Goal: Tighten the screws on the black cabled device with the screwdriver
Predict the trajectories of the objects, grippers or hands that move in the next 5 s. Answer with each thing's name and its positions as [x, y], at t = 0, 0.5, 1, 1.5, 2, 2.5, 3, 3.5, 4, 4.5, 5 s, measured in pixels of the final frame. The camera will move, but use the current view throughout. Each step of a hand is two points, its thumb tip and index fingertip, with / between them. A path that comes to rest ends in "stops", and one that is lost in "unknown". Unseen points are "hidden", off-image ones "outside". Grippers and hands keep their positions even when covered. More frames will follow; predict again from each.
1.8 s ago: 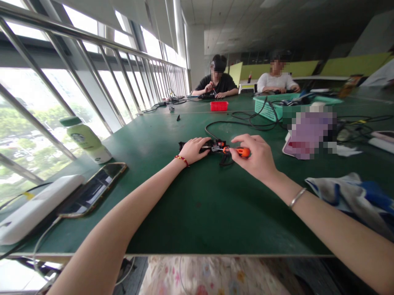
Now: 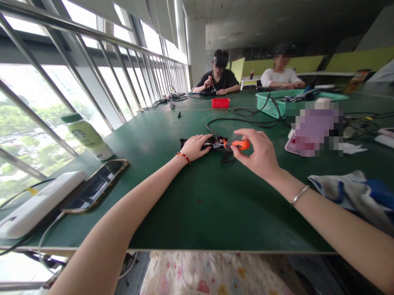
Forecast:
orange and black screwdriver: [238, 145] [239, 148] [239, 147] [238, 143] [236, 141] [235, 141] [236, 145] [236, 145] [236, 148] [233, 152] [234, 141]
right hand: [234, 147]/[233, 137] [233, 147]/[234, 140] [235, 147]/[233, 140] [236, 147]/[233, 136] [236, 148]/[233, 133] [235, 148]/[233, 137] [234, 149]/[232, 139] [233, 149]/[232, 140] [233, 149]/[231, 142] [228, 153]/[227, 149] [235, 142]/[232, 136]

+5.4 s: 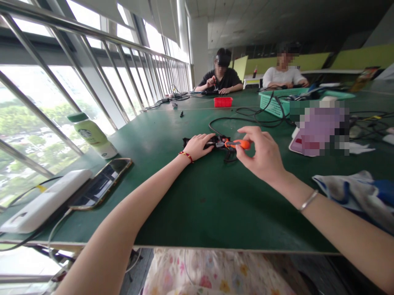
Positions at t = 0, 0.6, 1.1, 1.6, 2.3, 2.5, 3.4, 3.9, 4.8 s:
right hand: [239, 147]/[236, 136] [238, 145]/[236, 136] [240, 146]/[239, 128] [240, 146]/[237, 134] [239, 146]/[236, 137] [237, 147]/[234, 140] [237, 145]/[237, 138] [238, 147]/[235, 133] [238, 146]/[235, 133]

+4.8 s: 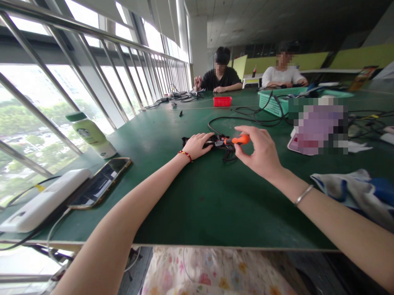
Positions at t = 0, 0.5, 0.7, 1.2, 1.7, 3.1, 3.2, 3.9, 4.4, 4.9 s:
orange and black screwdriver: [238, 140] [238, 149] [238, 140] [237, 141] [238, 148] [238, 147] [238, 142] [238, 147] [237, 140] [237, 140]
right hand: [237, 145]/[233, 132] [235, 147]/[233, 143] [237, 146]/[233, 134] [237, 146]/[232, 135] [233, 147]/[233, 145] [235, 146]/[233, 140] [237, 146]/[233, 135] [235, 146]/[233, 141] [237, 146]/[232, 136] [237, 146]/[234, 131]

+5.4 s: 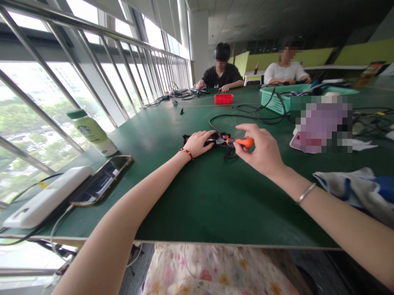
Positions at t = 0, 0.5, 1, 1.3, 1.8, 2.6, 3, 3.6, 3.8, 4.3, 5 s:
orange and black screwdriver: [240, 142] [240, 147] [237, 150] [225, 164] [223, 168] [219, 173] [219, 173] [231, 142] [234, 139] [232, 146] [233, 147]
black cabled device: [211, 138] [211, 138] [210, 139] [210, 140] [203, 140] [142, 138] [144, 141] [185, 137] [208, 138] stops
left hand: [213, 143]/[215, 132] [213, 144]/[215, 132] [213, 144]/[215, 132] [210, 144]/[213, 132] [206, 144]/[208, 131] [150, 135]/[143, 135] [149, 139]/[146, 134] [187, 138]/[190, 132] [215, 143]/[211, 136] [163, 141]/[169, 135] [164, 142]/[172, 135]
right hand: [237, 144]/[235, 133] [236, 146]/[234, 138] [231, 151]/[229, 148] [225, 172]/[220, 165] [226, 177]/[218, 169] [219, 183]/[210, 175] [219, 183]/[210, 175] [225, 152]/[223, 139] [227, 149]/[227, 134] [228, 155]/[225, 144] [228, 157]/[226, 146]

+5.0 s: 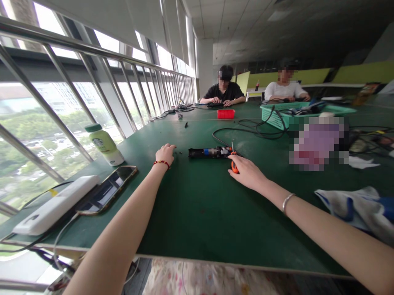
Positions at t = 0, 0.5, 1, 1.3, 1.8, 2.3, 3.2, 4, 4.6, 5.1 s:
orange and black screwdriver: [235, 161] [234, 162] [235, 163] [234, 163] [232, 162] [228, 168] [228, 169] [228, 169] [228, 169] [231, 166]
left hand: [169, 154]/[177, 148] [178, 154]/[182, 156] [217, 167]/[218, 169] [224, 168]/[223, 169] [213, 153]/[214, 152] [214, 153]/[217, 152] [214, 152]/[216, 153] [213, 154]/[215, 154] [214, 155]/[215, 156] [213, 157]/[216, 151]
right hand: [230, 170]/[228, 160] [230, 171]/[228, 160] [231, 171]/[228, 159] [231, 171]/[228, 160] [230, 172]/[226, 161] [227, 177]/[221, 165] [227, 177]/[220, 166] [227, 177]/[220, 167] [227, 178]/[222, 172] [231, 175]/[226, 170]

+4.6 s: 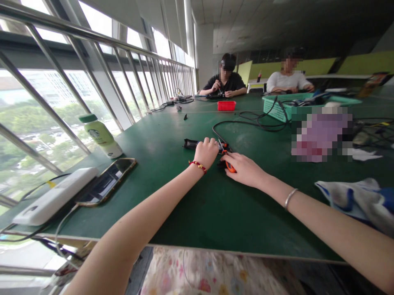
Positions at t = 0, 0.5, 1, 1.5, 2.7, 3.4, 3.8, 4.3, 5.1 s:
orange and black screwdriver: [228, 161] [231, 157] [235, 156] [237, 158] [236, 158] [237, 158] [243, 154] [254, 137] [248, 140]
left hand: [214, 147]/[215, 148] [213, 149]/[216, 143] [213, 150]/[217, 142] [221, 161]/[222, 162] [224, 145]/[228, 146] [225, 147]/[226, 147] [221, 146]/[219, 141] [212, 150]/[205, 143] [212, 150]/[204, 143]
right hand: [227, 170]/[222, 164] [231, 167]/[226, 162] [236, 165]/[230, 159] [237, 166]/[233, 160] [237, 164]/[231, 160] [240, 168]/[231, 152] [250, 160]/[243, 155] [251, 138]/[248, 136] [246, 143]/[244, 142]

